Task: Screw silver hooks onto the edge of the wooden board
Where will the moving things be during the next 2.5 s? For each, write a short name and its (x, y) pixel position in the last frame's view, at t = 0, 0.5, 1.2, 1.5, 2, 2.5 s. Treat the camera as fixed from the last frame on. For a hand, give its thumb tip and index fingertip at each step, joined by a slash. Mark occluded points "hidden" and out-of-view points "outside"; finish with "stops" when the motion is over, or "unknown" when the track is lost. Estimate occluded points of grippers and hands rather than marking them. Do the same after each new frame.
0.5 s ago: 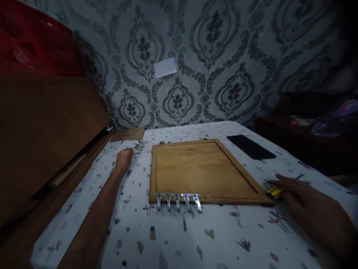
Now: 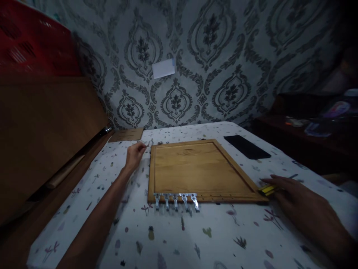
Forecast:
silver metal hook: (149, 143) (185, 171) (208, 201) (211, 203) (213, 207) (208, 201)
left hand: (149, 150)/(147, 145) (179, 171)/(177, 171) (202, 198)/(197, 199) (202, 191)/(203, 191) (194, 189)/(203, 198) (189, 191)/(203, 201)

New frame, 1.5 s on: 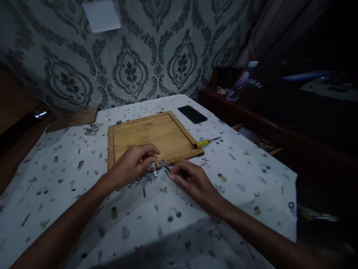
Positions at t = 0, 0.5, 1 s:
left hand: (156, 158)/(158, 157) (151, 159)/(159, 163) (147, 162)/(160, 166)
right hand: (168, 172)/(171, 177) (165, 171)/(172, 178) (159, 168)/(165, 173)

